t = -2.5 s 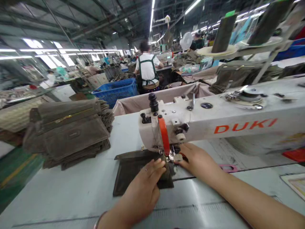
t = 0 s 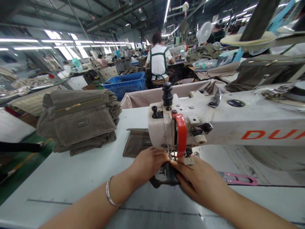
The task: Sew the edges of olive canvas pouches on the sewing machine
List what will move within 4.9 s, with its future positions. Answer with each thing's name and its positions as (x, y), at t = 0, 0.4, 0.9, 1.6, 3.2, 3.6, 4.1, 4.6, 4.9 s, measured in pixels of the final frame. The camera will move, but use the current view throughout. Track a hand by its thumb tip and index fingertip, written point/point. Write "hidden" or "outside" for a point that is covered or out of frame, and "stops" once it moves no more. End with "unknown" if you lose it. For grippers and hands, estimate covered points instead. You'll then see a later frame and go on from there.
olive canvas zip pouch: (145, 145) (145, 142) (139, 175) (151, 200) (156, 188) (157, 190) (155, 185) stops
left hand: (168, 162)/(171, 163) (165, 154)/(166, 156) (163, 162)/(170, 160) (161, 171)/(174, 168) unknown
right hand: (182, 175)/(172, 166) (181, 174)/(171, 166) (182, 175)/(171, 167) (180, 180)/(169, 169) (176, 180)/(170, 178) (179, 198)/(183, 200) (185, 208)/(185, 209) outside outside

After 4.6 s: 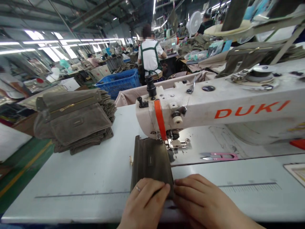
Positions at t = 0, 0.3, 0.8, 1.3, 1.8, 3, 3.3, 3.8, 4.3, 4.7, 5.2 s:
olive canvas zip pouch: (152, 169) (153, 169) (153, 168) (153, 167) (152, 167) (144, 135) (142, 130) (142, 130) (144, 167) (144, 168) (142, 160)
left hand: (162, 196)/(172, 188) (168, 196)/(176, 193) (169, 198)/(176, 199) (168, 196)/(174, 199) (170, 196)/(174, 199) (162, 153)/(166, 153) (160, 145)/(165, 144) (159, 144)/(163, 143) (168, 174)/(169, 158) (165, 183)/(171, 171) (164, 175)/(171, 164)
right hand: (183, 209)/(169, 201) (185, 209)/(172, 205) (189, 211)/(184, 217) (187, 208)/(179, 209) (181, 206)/(173, 200) (174, 160)/(164, 155) (174, 159)/(166, 156) (174, 157)/(166, 156) (178, 159)/(166, 157) (178, 163)/(170, 165) (178, 161)/(168, 162)

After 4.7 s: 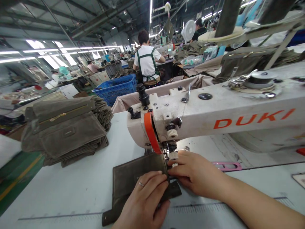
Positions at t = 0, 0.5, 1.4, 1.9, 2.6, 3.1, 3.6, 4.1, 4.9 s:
olive canvas zip pouch: (141, 183) (138, 173) (137, 147) (137, 158) (137, 157) (136, 159) (134, 159) (135, 159) (137, 151)
left hand: (163, 199)/(170, 185) (162, 190)/(169, 177) (154, 164)/(159, 160) (160, 166)/(164, 165) (160, 164)/(164, 165) (158, 165)/(164, 166) (157, 166)/(160, 161) (158, 165)/(162, 165) (160, 159)/(164, 161)
right hand: (177, 175)/(168, 177) (177, 173)/(167, 174) (178, 159)/(175, 160) (173, 166)/(168, 167) (173, 164)/(166, 163) (174, 164)/(171, 165) (172, 165)/(173, 167) (173, 166)/(173, 165) (171, 160)/(166, 161)

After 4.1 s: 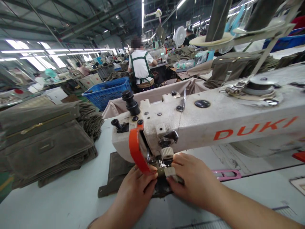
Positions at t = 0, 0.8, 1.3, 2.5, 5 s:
olive canvas zip pouch: (128, 172) (130, 162) (131, 159) (131, 160) hidden
left hand: (154, 177)/(158, 177) (155, 170)/(160, 172) (155, 167)/(159, 169) (154, 166)/(159, 167) (31, 181)/(36, 155)
right hand: (170, 177)/(170, 176) (168, 171)/(163, 172) (167, 168)/(163, 166) (168, 166)/(164, 167) unknown

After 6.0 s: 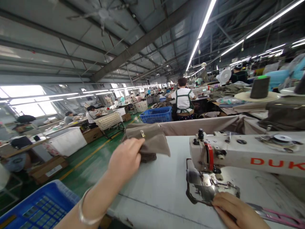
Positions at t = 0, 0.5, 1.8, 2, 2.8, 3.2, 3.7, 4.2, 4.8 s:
olive canvas zip pouch: (145, 141) (185, 201) outside outside (182, 180) (182, 183) (183, 183) (184, 182) (185, 181)
left hand: (137, 151)/(144, 141) (188, 195)/(181, 181) (193, 211)/(189, 203) (195, 213)/(189, 204) unknown
right hand: (218, 210)/(213, 208) (206, 222)/(202, 219) (220, 225)/outside (219, 224)/outside (204, 193)/(199, 190) (208, 201)/(201, 194) (209, 204)/(201, 196) (211, 204)/(202, 195) (233, 202)/(217, 191)

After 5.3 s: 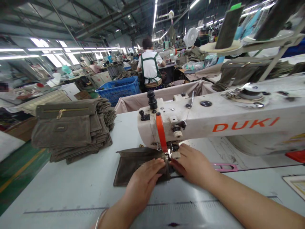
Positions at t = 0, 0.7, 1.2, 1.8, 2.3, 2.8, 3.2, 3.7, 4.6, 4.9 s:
olive canvas zip pouch: (141, 167) (140, 167) (140, 158) (141, 156) (139, 148) (139, 142) (139, 185) (152, 190) (152, 191) (151, 187)
left hand: (158, 173)/(166, 163) (165, 176)/(173, 171) (164, 169)/(170, 166) (163, 175)/(169, 173) (162, 163)/(166, 164) (160, 153)/(163, 153) (162, 163)/(167, 162) (159, 168)/(166, 163) (129, 210)/(128, 194) outside/(173, 221)
right hand: (175, 163)/(172, 164) (176, 191)/(172, 192) (175, 184)/(168, 185) (178, 178)/(167, 176) (175, 172)/(165, 165) (175, 171)/(166, 163) (176, 171)/(165, 164) (177, 171)/(166, 164) (175, 213)/(174, 215) outside

